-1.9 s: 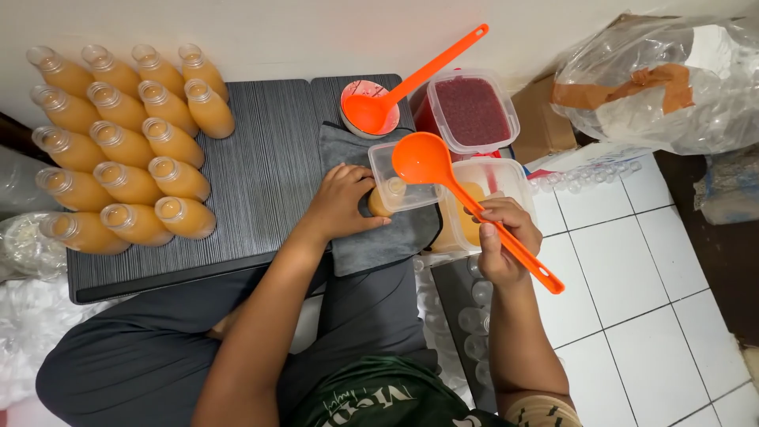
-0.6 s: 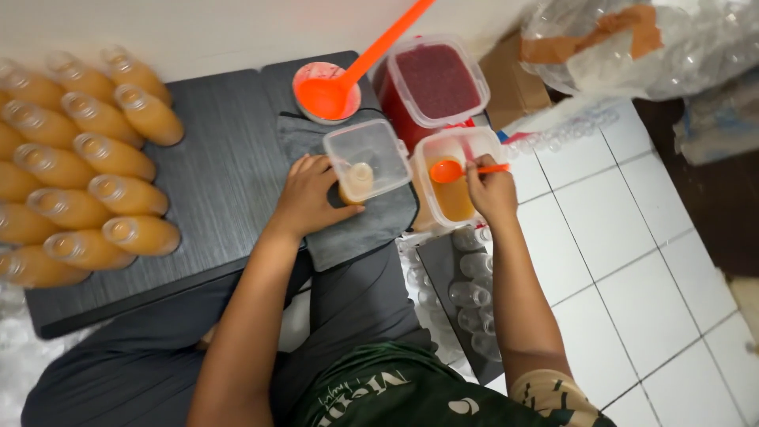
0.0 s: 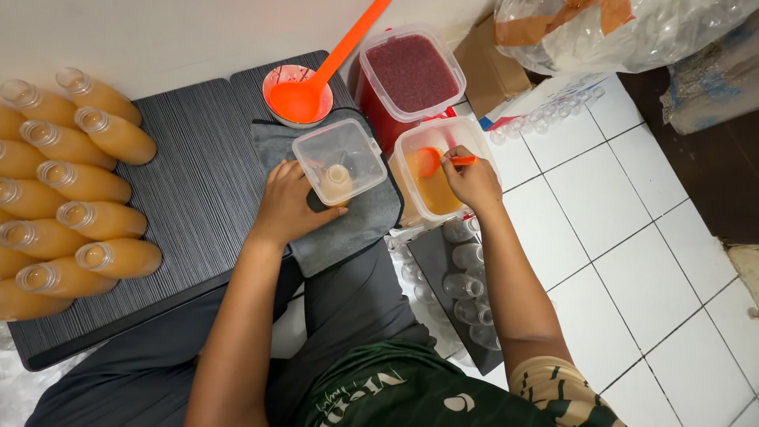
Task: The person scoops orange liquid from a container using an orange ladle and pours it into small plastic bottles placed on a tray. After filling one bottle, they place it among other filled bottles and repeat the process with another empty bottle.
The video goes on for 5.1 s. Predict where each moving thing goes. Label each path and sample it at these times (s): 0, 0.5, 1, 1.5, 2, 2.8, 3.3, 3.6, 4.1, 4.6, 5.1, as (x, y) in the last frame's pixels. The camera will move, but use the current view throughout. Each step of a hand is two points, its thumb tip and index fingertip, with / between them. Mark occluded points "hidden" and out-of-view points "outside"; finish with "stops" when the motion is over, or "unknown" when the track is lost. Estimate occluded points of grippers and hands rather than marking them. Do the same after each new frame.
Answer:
orange plastic ladle: (446, 161) (451, 158) (459, 160) (460, 156) (419, 174) (467, 147) (445, 159) (444, 156) (445, 156) (458, 154) (476, 149)
right hand: (443, 162)/(447, 163) (460, 150)/(458, 155) (474, 152)/(470, 159) (491, 156)/(483, 164) (442, 185)/(439, 183) (506, 175)/(496, 165) (450, 149)/(454, 155) (447, 152)/(448, 155) (449, 153)/(450, 156) (471, 143)/(466, 150) (501, 140)/(493, 150)

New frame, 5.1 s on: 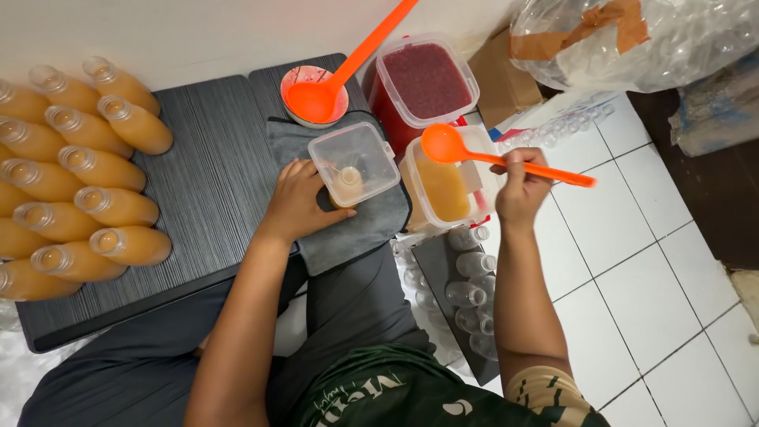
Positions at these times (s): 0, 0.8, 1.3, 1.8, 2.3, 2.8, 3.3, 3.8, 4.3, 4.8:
orange plastic ladle: (489, 159) (419, 173) (421, 180) (468, 162) (446, 162) (450, 160) (467, 160) (477, 153) (421, 174) (400, 161)
right hand: (514, 151)/(505, 160) (445, 192)/(440, 185) (438, 208)/(437, 202) (484, 148)/(477, 156) (448, 156)/(449, 159) (453, 150)/(454, 156) (482, 148)/(476, 154) (511, 153)/(499, 158) (451, 184)/(445, 181) (420, 183)/(420, 175)

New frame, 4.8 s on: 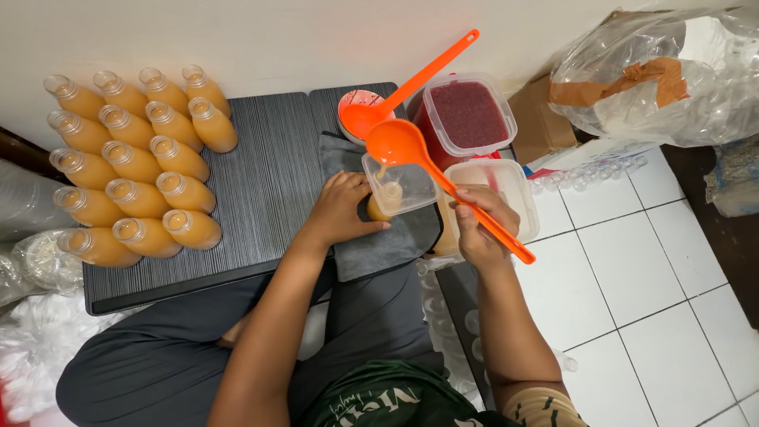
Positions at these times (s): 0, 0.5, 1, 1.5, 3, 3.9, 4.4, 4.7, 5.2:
orange plastic ladle: (441, 180) (516, 174) (489, 196) (481, 199) (511, 199) (476, 194) (441, 191) (438, 183) (453, 177)
right hand: (458, 203)/(458, 196) (543, 203)/(538, 189) (499, 187)/(496, 190) (482, 196)/(484, 200) (532, 194)/(521, 202) (510, 207)/(498, 207) (465, 214)/(458, 207) (464, 211)/(456, 201) (475, 206)/(469, 197)

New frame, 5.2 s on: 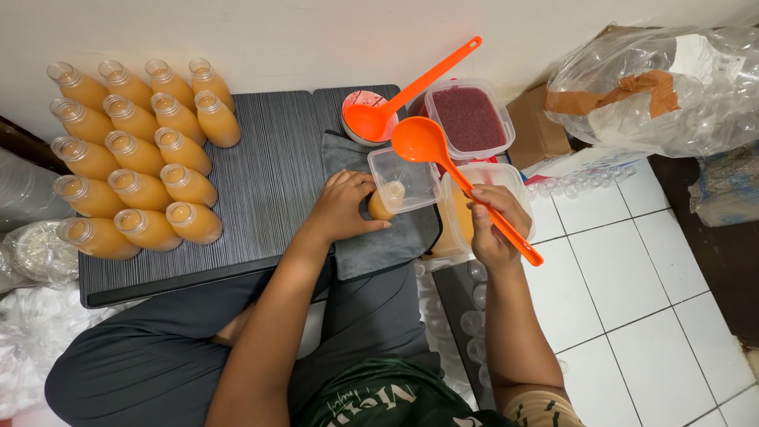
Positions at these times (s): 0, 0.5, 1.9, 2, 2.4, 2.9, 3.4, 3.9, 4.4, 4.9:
orange plastic ladle: (458, 177) (461, 187) (469, 200) (469, 200) (479, 199) (488, 202) (493, 202) (519, 195) (483, 204) (477, 209)
right hand: (478, 205)/(472, 197) (475, 212)/(467, 205) (465, 200)/(467, 202) (464, 200)/(467, 202) (483, 191)/(482, 198) (503, 191)/(495, 201) (514, 194)/(503, 203) (552, 198)/(535, 202) (519, 221)/(505, 217) (511, 231)/(499, 224)

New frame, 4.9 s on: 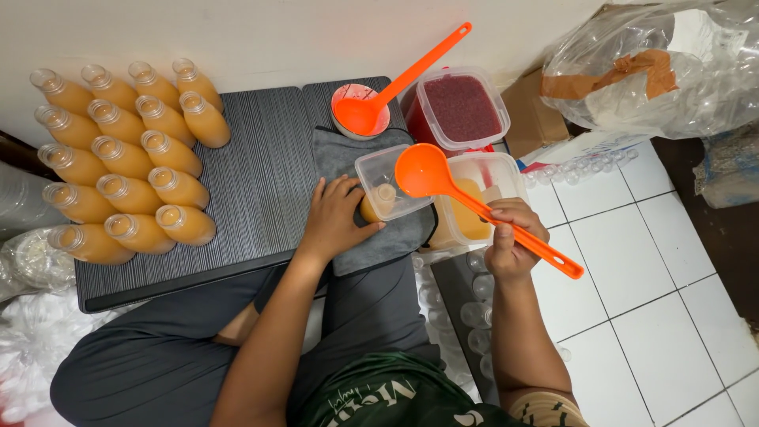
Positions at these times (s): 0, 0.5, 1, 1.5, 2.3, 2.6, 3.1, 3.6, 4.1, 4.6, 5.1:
orange plastic ladle: (470, 202) (459, 191) (438, 187) (448, 185) (479, 193) (474, 191) (480, 189) (504, 189) (508, 191) (470, 197) (450, 183)
right hand: (504, 223)/(492, 216) (490, 215)/(481, 210) (459, 216)/(456, 206) (465, 225)/(466, 212) (482, 183)/(485, 190) (478, 185)/(482, 191) (487, 182)/(487, 187) (522, 181)/(516, 188) (545, 196)/(531, 198) (497, 211)/(492, 210) (469, 198)/(465, 196)

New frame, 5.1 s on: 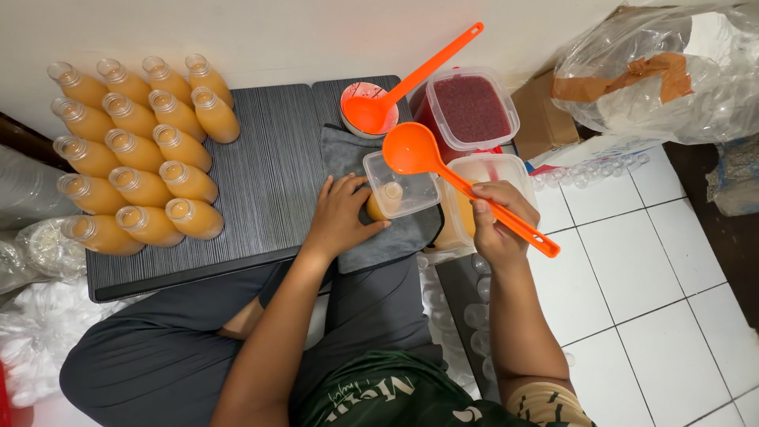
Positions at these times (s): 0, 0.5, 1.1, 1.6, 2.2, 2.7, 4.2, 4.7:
orange plastic ladle: (458, 181) (442, 189) (440, 187) (538, 184) (481, 190) (481, 190) (520, 187) (484, 198)
right hand: (477, 196)/(473, 194) (464, 211)/(461, 205) (460, 217)/(457, 212) (570, 180)/(554, 188) (483, 183)/(487, 188) (482, 186)/(485, 190) (554, 195)/(541, 192) (518, 218)/(509, 210)

